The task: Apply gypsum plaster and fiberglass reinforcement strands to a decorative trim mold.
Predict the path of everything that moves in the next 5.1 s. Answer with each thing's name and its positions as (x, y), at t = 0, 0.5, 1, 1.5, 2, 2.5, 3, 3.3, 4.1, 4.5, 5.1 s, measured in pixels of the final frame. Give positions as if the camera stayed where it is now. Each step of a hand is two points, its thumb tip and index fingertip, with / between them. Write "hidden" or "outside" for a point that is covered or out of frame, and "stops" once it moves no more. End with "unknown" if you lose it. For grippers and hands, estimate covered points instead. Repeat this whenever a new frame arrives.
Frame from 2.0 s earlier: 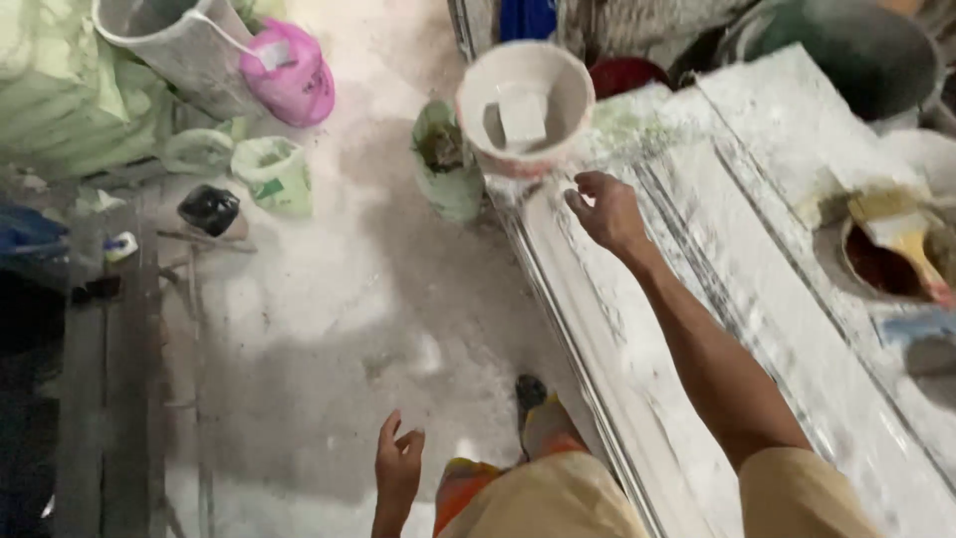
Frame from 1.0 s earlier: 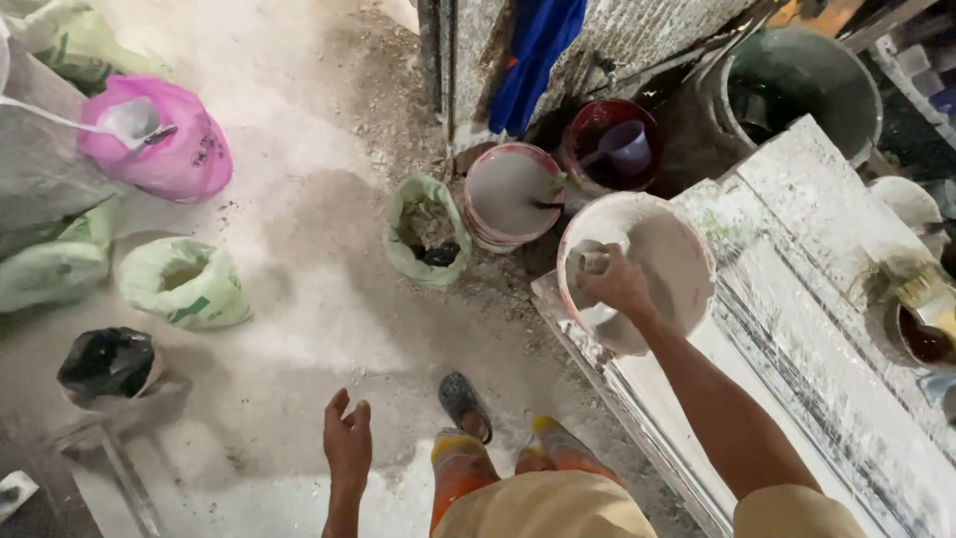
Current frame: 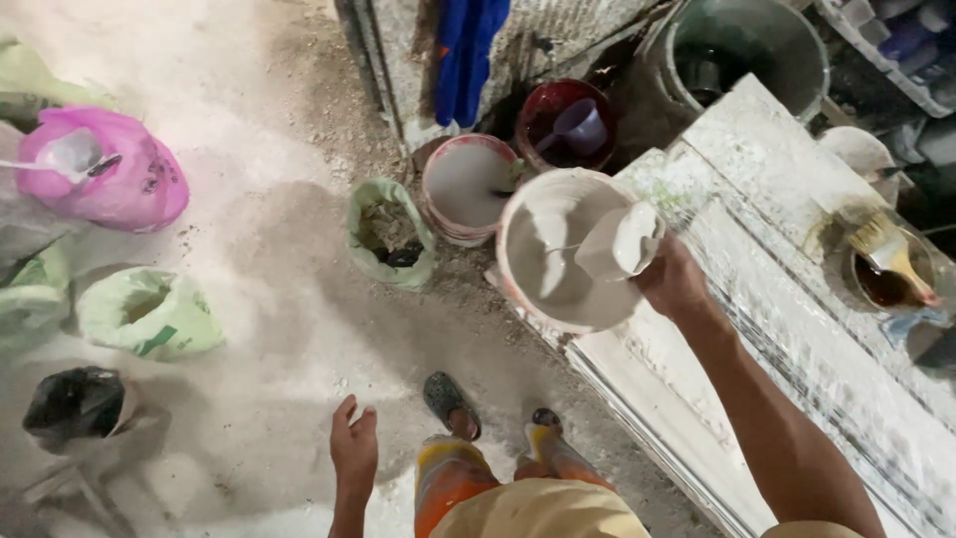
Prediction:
small white plastic scoop cup: (620, 244) (747, 228) (747, 239) (897, 376) outside outside outside outside outside outside outside
left hand: (370, 413)/(353, 400) (509, 459)/(492, 442) (574, 513)/(546, 492) outside outside outside outside outside outside outside outside
right hand: (656, 243)/(636, 215) (750, 232)/(757, 222) (739, 235)/(758, 228) (898, 350)/(900, 349) outside outside outside outside outside outside (897, 314)/(946, 310)

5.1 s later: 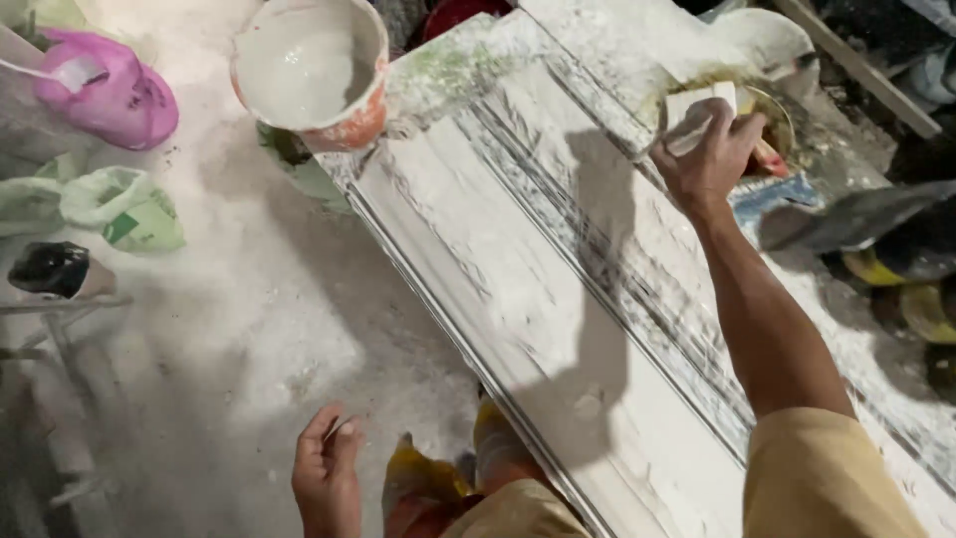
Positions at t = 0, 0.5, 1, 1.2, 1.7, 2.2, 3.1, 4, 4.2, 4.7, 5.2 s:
small white plastic scoop cup: (698, 114) (550, 28) (526, 57) outside (517, 52) (611, 39) stops
left hand: (350, 437)/(342, 416) (270, 301)/(266, 287) (250, 235)/(254, 232) (249, 235)/(251, 228) (280, 246)/(280, 238) (279, 286)/(277, 284) (283, 340)/(276, 334) outside outside outside outside
right hand: (656, 134)/(690, 114) (553, 28)/(573, 6) (525, 69)/(539, 39) (550, 11)/outside (524, 87)/(533, 63) (673, 77)/(673, 83) (485, 154)/(488, 119) (737, 439)/(719, 375) outside/(803, 477) outside outside

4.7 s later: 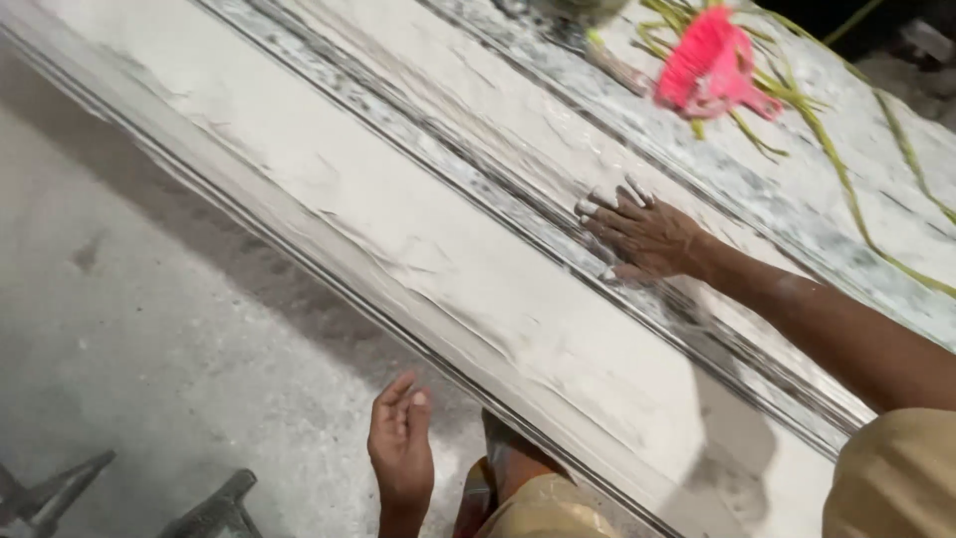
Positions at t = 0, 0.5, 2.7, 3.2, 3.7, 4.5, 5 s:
left hand: (421, 402)/(416, 380) outside/(656, 503) unknown
right hand: (611, 276)/(587, 222) (838, 445)/(803, 383) (772, 250)/(799, 292) (532, 90)/(560, 125) outside/(357, 1) outside outside

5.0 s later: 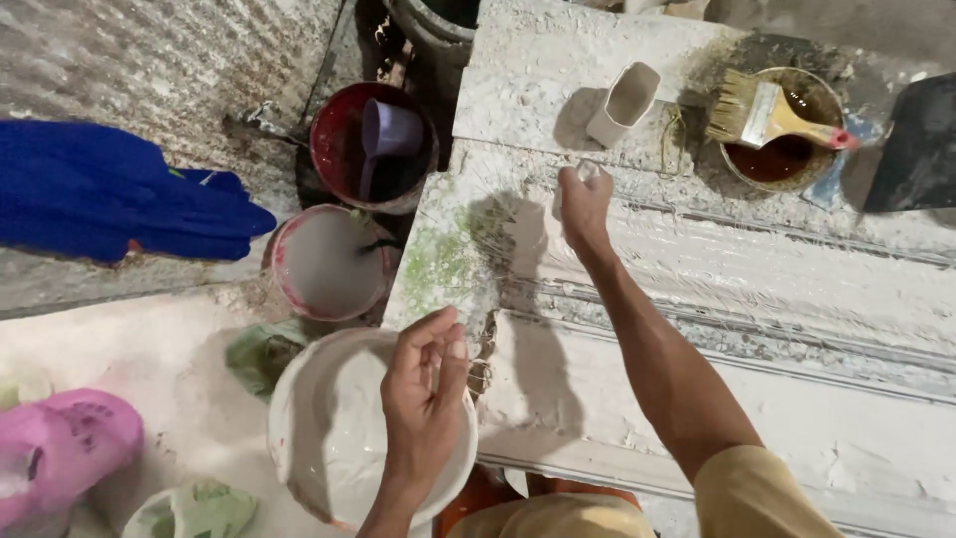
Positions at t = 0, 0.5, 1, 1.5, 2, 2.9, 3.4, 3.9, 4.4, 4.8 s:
left hand: (464, 355)/(451, 314) (551, 304)/(542, 272) (508, 287)/(501, 257) (484, 267)/(487, 264) (488, 268)/(494, 264) (707, 311)/(709, 307) (928, 360)/(928, 355) outside outside outside
right hand: (561, 176)/(563, 181) (562, 273)/(575, 231) (719, 223)/(725, 232) (533, 296)/(544, 304) (520, 296)/(523, 287) (751, 336)/(749, 334) (914, 360)/(907, 360) outside outside outside

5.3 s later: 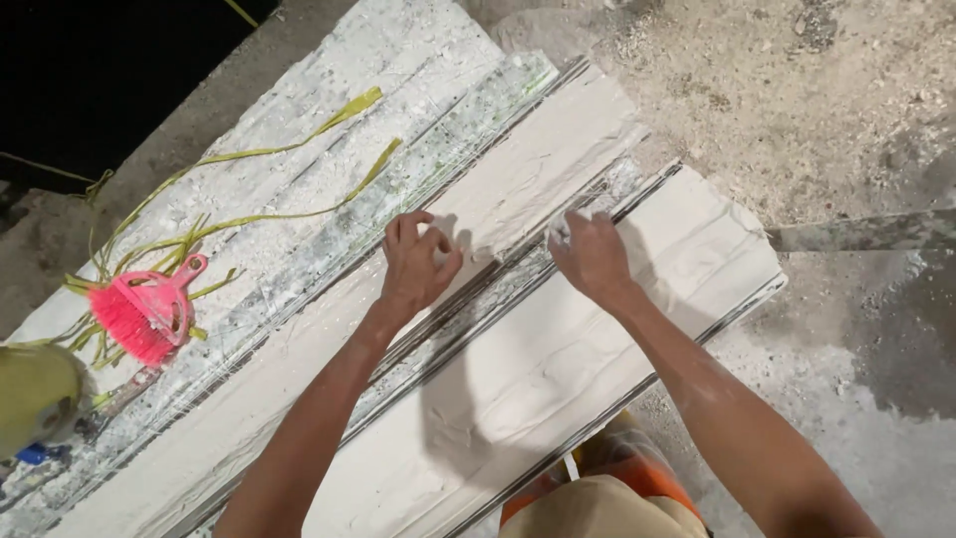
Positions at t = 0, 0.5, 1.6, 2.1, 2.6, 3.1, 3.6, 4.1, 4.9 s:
left hand: (462, 253)/(441, 252) (465, 311)/(463, 298) (601, 190)/(588, 187) (639, 73)/(616, 107) (567, 215)/(561, 200) (569, 307)/(563, 289) (597, 172)/(578, 159) (608, 96)/(578, 95) (649, 66)/(617, 78)
right hand: (548, 241)/(564, 217) (498, 303)/(501, 288) (663, 176)/(671, 167) (659, 152)/(646, 175) (632, 65)/(597, 75) (558, 150)/(562, 136) (621, 195)/(610, 168) (615, 84)/(611, 80) (491, 163)/(491, 164)

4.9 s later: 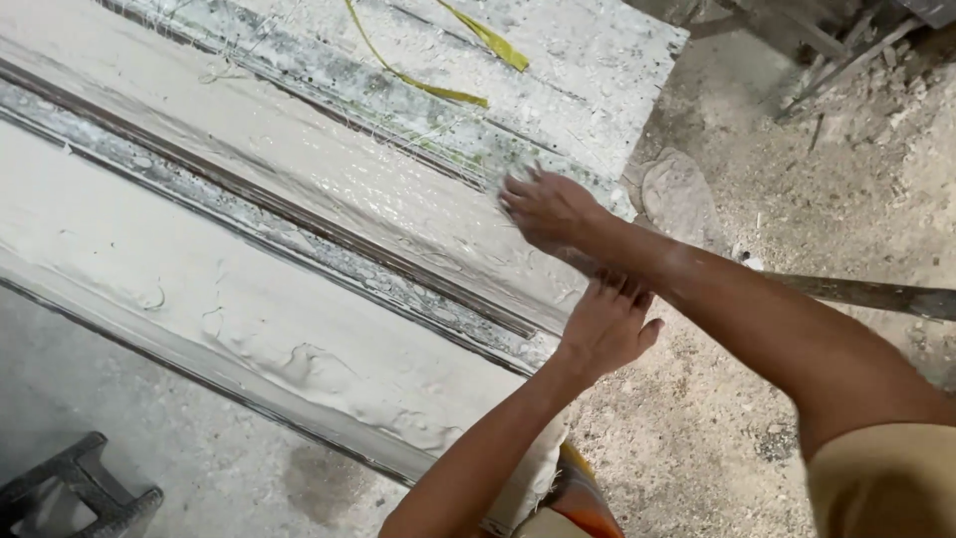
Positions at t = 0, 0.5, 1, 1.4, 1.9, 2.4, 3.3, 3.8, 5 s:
left hand: (664, 320)/(647, 291) (514, 227)/(487, 195) (600, 318)/(593, 279) (486, 225)/(475, 221) (253, 120)/(267, 123) (0, 10)/(43, 36) outside outside outside
right hand: (518, 205)/(518, 205) (636, 251)/(630, 245) (573, 221)/(554, 218) (456, 155)/(450, 147) (277, 67)/(276, 65) outside outside outside outside

